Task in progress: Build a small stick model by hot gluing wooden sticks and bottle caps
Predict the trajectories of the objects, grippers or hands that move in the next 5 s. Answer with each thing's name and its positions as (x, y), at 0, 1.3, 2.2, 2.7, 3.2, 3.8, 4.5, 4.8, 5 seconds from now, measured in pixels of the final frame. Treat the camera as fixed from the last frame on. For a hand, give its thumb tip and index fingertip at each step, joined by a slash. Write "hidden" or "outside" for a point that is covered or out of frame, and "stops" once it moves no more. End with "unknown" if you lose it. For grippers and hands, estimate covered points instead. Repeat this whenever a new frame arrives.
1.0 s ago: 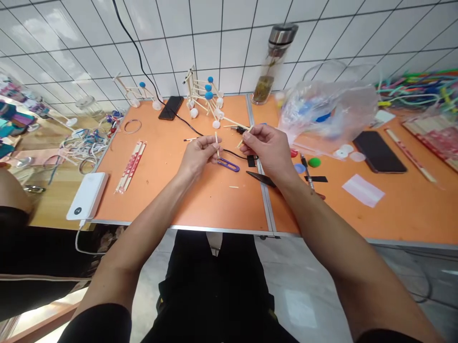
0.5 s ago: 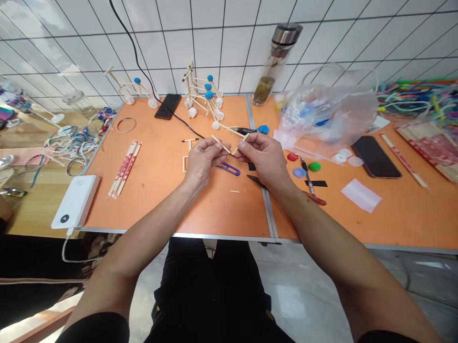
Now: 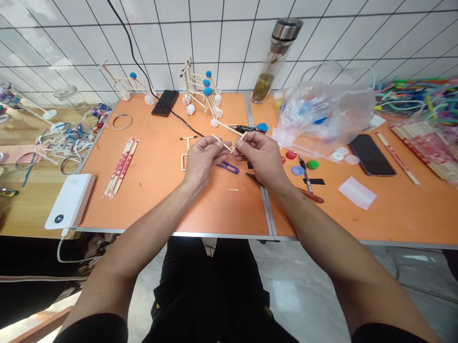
right hand: (232, 139)/(238, 145) (226, 145)/(238, 146) stops

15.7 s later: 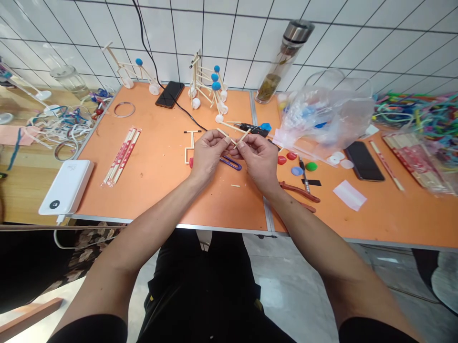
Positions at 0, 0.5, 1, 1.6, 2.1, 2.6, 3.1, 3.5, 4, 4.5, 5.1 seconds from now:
short wooden stick: (226, 136) (204, 126) (230, 186) (232, 156) (228, 141) (208, 123) (197, 98) (203, 96) stops
L-shaped glued wooden stick piece: (245, 132) (284, 111) (282, 113) (294, 109) (291, 108) (273, 117) (278, 116) (275, 118) (273, 119) stops
left hand: (232, 137)/(226, 140) (211, 123)/(203, 128) (222, 187)/(221, 194) (236, 161)/(234, 156) (233, 141)/(229, 134) (211, 119)/(208, 124) (197, 91)/(197, 95) (200, 95)/(199, 97) (203, 97)/(200, 97) unknown
right hand: (235, 140)/(238, 145) (271, 118)/(274, 127) (268, 122)/(275, 130) (277, 113)/(284, 125) (276, 120)/(282, 126) (262, 126)/(267, 132) (265, 126)/(270, 131) (263, 127)/(268, 133) (262, 130)/(265, 134) stops

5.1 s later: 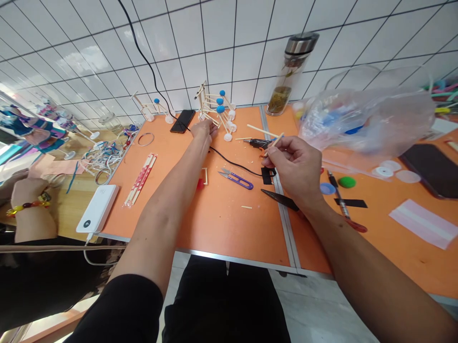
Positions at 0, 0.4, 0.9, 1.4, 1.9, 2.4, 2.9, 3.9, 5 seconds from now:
short wooden stick: (210, 120) (210, 119) (194, 132) (184, 139) (189, 140) (190, 141) (190, 141) (201, 135) (205, 137)
L-shaped glued wooden stick piece: (276, 137) (274, 137) (259, 140) (217, 124) (215, 117) (216, 116) (216, 117) (216, 126) (218, 126)
left hand: (214, 118)/(210, 120) (209, 120)/(207, 121) (196, 128)/(194, 132) (185, 136)/(186, 139) (190, 137)/(191, 139) (190, 137)/(190, 139) (191, 137)/(191, 140) (201, 132)/(201, 136) (206, 135)/(204, 138)
right hand: (266, 148)/(271, 152) (263, 149)/(269, 154) (249, 155)/(254, 154) (213, 136)/(216, 133) (213, 130)/(213, 127) (213, 129)/(214, 126) (213, 129)/(213, 126) (212, 138)/(213, 137) (213, 137)/(216, 137)

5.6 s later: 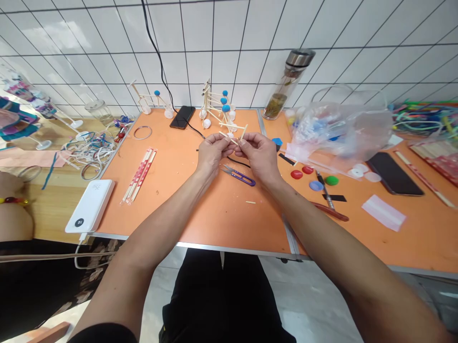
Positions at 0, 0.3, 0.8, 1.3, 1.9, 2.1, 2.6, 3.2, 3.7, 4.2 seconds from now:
L-shaped glued wooden stick piece: (243, 129) (246, 131) (250, 134) stops
left hand: (230, 136)/(228, 140) (233, 138)/(231, 142) (237, 142)/(233, 144) stops
right hand: (234, 138)/(240, 141) (237, 140)/(244, 143) (241, 147)/(246, 146) stops

